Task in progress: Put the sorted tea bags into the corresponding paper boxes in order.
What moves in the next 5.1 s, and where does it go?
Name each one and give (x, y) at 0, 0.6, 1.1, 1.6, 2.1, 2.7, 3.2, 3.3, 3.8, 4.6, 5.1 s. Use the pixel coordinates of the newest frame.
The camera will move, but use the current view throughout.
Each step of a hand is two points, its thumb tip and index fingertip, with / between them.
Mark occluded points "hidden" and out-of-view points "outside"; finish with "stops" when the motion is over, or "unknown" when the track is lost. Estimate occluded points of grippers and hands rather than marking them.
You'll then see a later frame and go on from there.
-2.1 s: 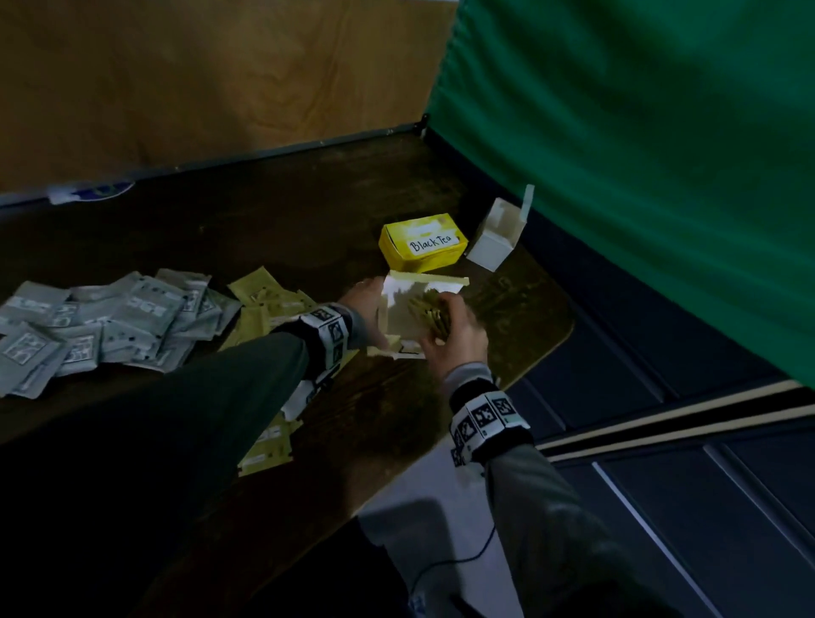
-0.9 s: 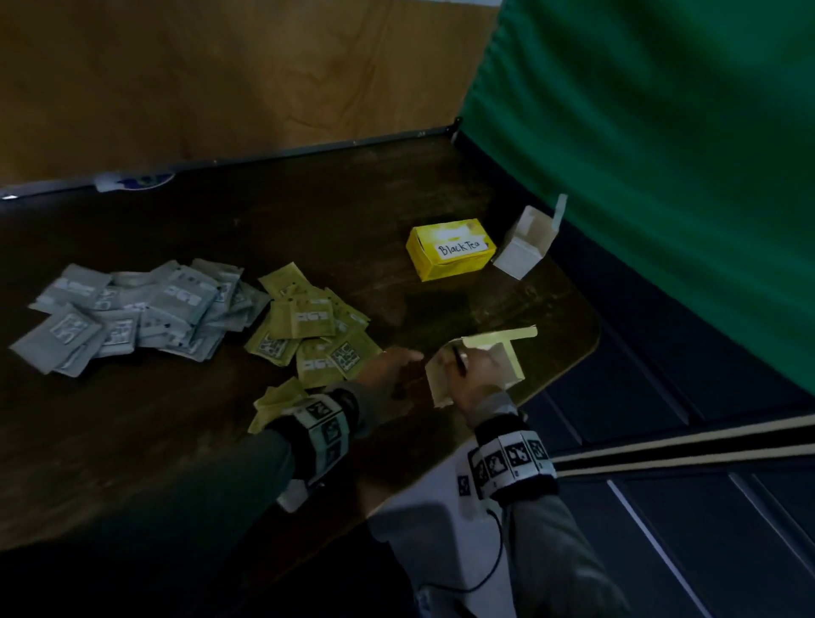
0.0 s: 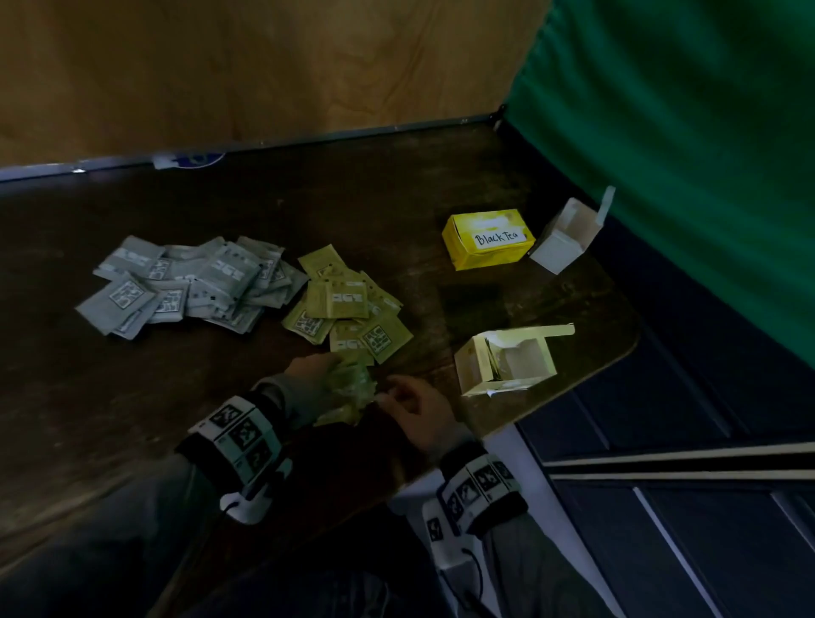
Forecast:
stack of yellow-green tea bags: (346, 387) (353, 334) (342, 326) (334, 323) (319, 319) (292, 345) (233, 308) (231, 294) (244, 283) (344, 308) (340, 307)
left hand: (350, 393)/(343, 363) (389, 361)/(401, 346) (364, 298)/(379, 309) (388, 339)/(377, 328) (375, 307)/(370, 305) (370, 342)/(383, 333) (302, 321)/(303, 297) (301, 318)/(302, 297) (298, 316)/(297, 294) (362, 305)/(357, 298) (375, 305)/(381, 308)
right hand: (376, 395)/(385, 381) (394, 337)/(395, 328) (400, 331)/(409, 325) (394, 333)/(401, 320) (406, 326)/(407, 318) (378, 318)/(376, 342) (341, 294)/(365, 257) (328, 296)/(350, 256) (351, 285)/(362, 282) (377, 325)/(378, 322) (389, 313)/(393, 326)

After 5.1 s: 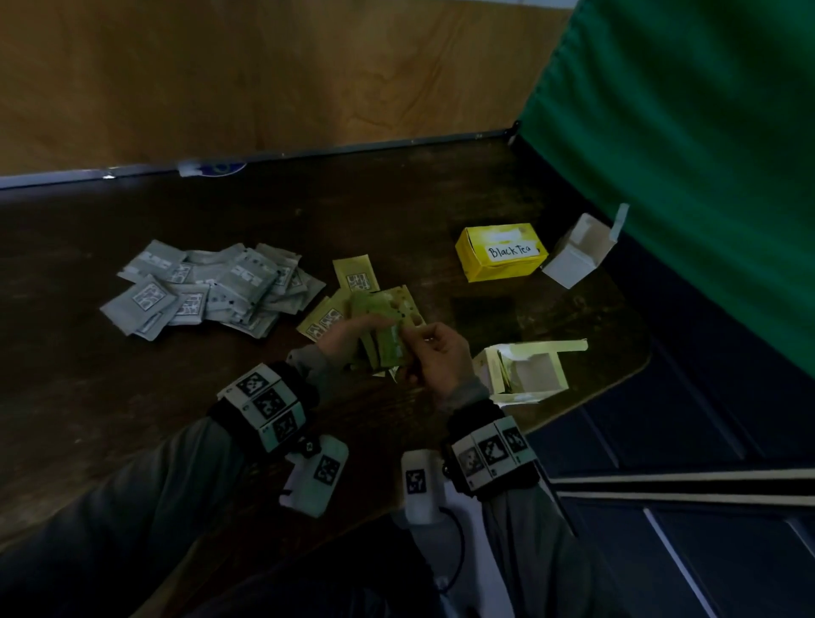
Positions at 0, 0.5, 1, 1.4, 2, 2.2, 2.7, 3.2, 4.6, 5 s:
stack of yellow-green tea bags: (381, 331) (388, 321) (396, 312) (384, 326) (369, 329) (357, 339) (376, 328) (390, 323) (393, 348) (462, 333)
left hand: (390, 318)/(396, 322) (403, 311)/(390, 303) (368, 296)/(382, 309) (385, 292)/(399, 288) (375, 289)/(394, 301) (363, 286)/(382, 316) (394, 343)/(390, 317) (380, 305)/(398, 288) (412, 314)/(422, 322) (477, 320)/(477, 330)
right hand: (403, 326)/(407, 339) (400, 336)/(418, 322) (426, 310)/(424, 302) (409, 324)/(407, 328) (381, 347)/(368, 330) (347, 379)/(371, 302) (397, 344)/(410, 314) (414, 322)/(419, 307) (364, 376)/(387, 299) (456, 334)/(474, 310)

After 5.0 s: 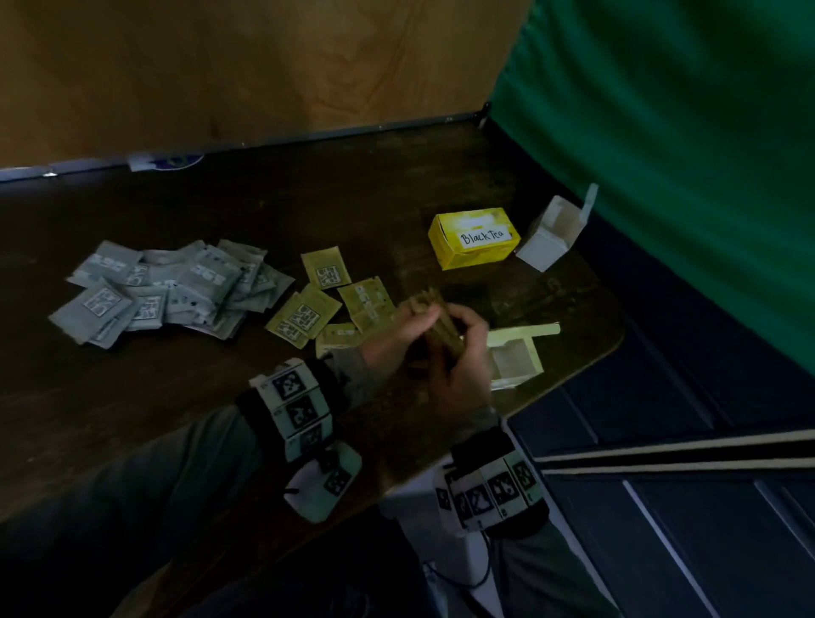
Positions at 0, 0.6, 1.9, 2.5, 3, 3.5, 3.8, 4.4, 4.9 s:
pale green tea box: (512, 357) (511, 341) (486, 366) (487, 371) stops
stack of yellow-green tea bags: (434, 324) (532, 354) (485, 376) stops
stack of yellow-green tea bags: (367, 306) (367, 306) (367, 306) (367, 306) (375, 324) (391, 337) (370, 344) (275, 355) (259, 366)
left hand: (449, 310)/(450, 320) (480, 365)/(488, 360) (453, 386)/(478, 364) (456, 379)/(482, 367) (377, 343)/(373, 273) (395, 347)/(398, 305) (381, 344)/(375, 316) (282, 354)/(295, 336) (276, 341)/(282, 340)
right hand: (428, 325)/(446, 300) (537, 359)/(553, 345) (486, 364)/(482, 363) (488, 360)/(482, 354) (393, 427)/(392, 408) (385, 435)/(392, 405) (396, 399)/(401, 384) (360, 365)/(354, 348) (331, 365)/(320, 342)

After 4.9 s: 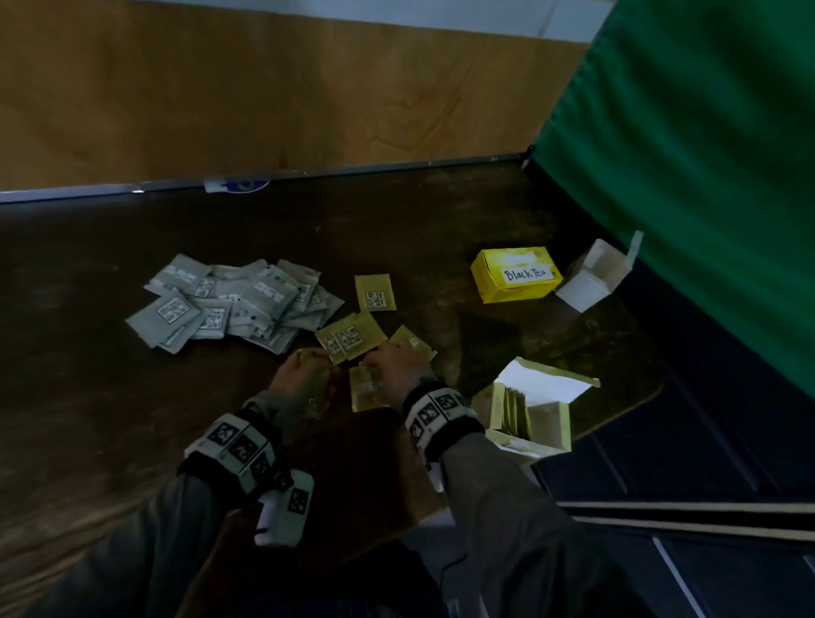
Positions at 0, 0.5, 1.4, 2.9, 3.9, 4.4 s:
stack of yellow-green tea bags: (313, 385) (305, 359) (287, 361) (314, 365) (326, 336) (295, 339)
left hand: (324, 360)/(330, 361) (311, 347)/(313, 346) (302, 350)/(295, 329) (325, 354)/(324, 349) (360, 322)/(346, 319) (314, 334)/(302, 308)
right hand: (372, 387)/(362, 364) (337, 362)/(321, 353) (357, 359)/(389, 321) (380, 346)/(389, 339) (349, 352)/(345, 332) (375, 318)/(360, 269)

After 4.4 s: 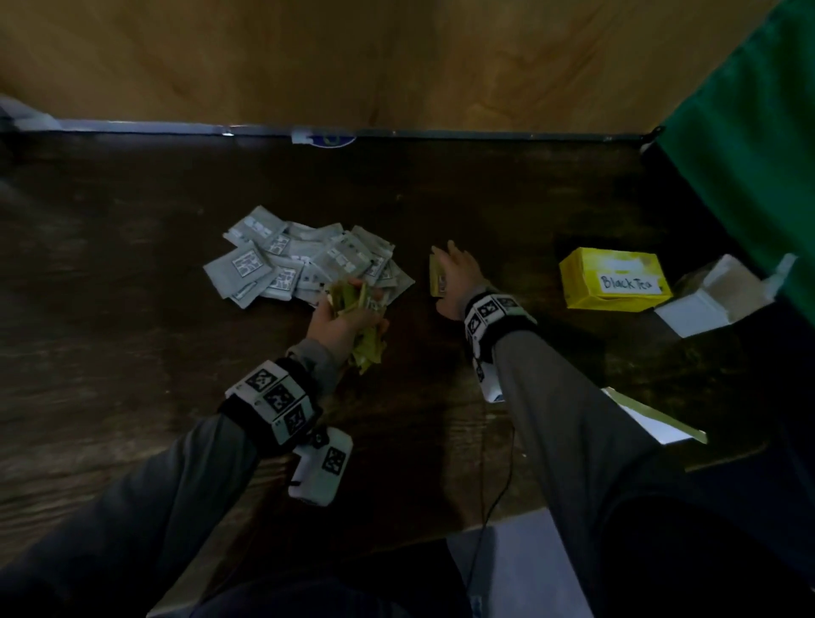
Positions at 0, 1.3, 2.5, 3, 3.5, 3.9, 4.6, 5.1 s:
pale green tea box: (652, 422) (652, 422) (656, 477) (635, 452) (632, 446) (632, 450) (594, 454) (580, 446)
stack of yellow-green tea bags: (358, 321) (456, 389) (659, 470) (613, 443) hidden hidden hidden hidden
left hand: (378, 317)/(370, 288) (458, 340)/(472, 368) (633, 440)/(618, 425) (550, 473)/(561, 464) (574, 485)/(625, 454) (607, 482)/(635, 467) (546, 466)/(577, 422) (534, 467)/(574, 427)
right hand: (440, 307)/(433, 251) (441, 415)/(471, 352) (653, 472)/(673, 452) (598, 450)/(628, 439) (630, 468)/(647, 448) (643, 458)/(633, 447) (608, 473)/(619, 449) (596, 463)/(599, 453)

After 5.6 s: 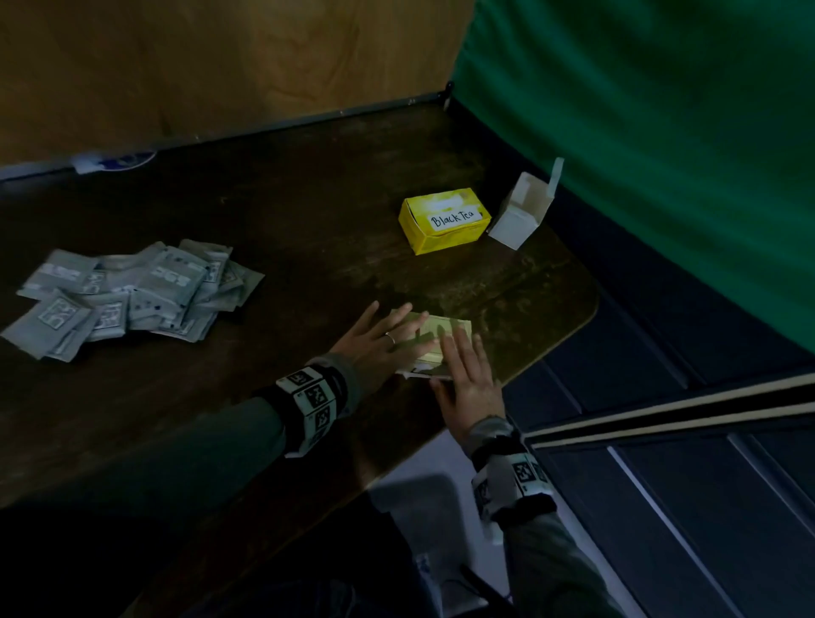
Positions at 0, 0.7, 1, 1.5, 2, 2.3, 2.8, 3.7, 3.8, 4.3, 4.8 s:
pale green tea box: (436, 347) (433, 329) (435, 317) (436, 281) stops
white-gray tea box: (523, 209) (523, 209) (523, 209) (526, 201) (515, 202) (512, 138) (313, 206) stops
bunch of gray tea bags: (174, 288) (174, 288) (174, 288) (174, 288) (174, 288) (174, 288) (174, 288) (174, 289) (189, 295) (265, 318) (299, 333)
left hand: (395, 372)/(436, 335) (390, 362)/(411, 326) (346, 385)/(347, 336) (339, 382)/(345, 339) (328, 385)/(333, 339) (324, 386)/(330, 340) (295, 347)/(298, 325) (242, 327)/(242, 254) (250, 314)/(245, 254) (261, 310)/(221, 279) (241, 326)/(211, 300)
right hand: (433, 377)/(445, 332) (423, 374)/(451, 328) (402, 358)/(417, 313) (511, 221)/(526, 208) (496, 231)/(509, 231) (497, 175)/(502, 180) (343, 234)/(336, 229) (320, 353)/(323, 321) (320, 355)/(323, 322) (295, 331)/(311, 314) (354, 327)/(357, 325)

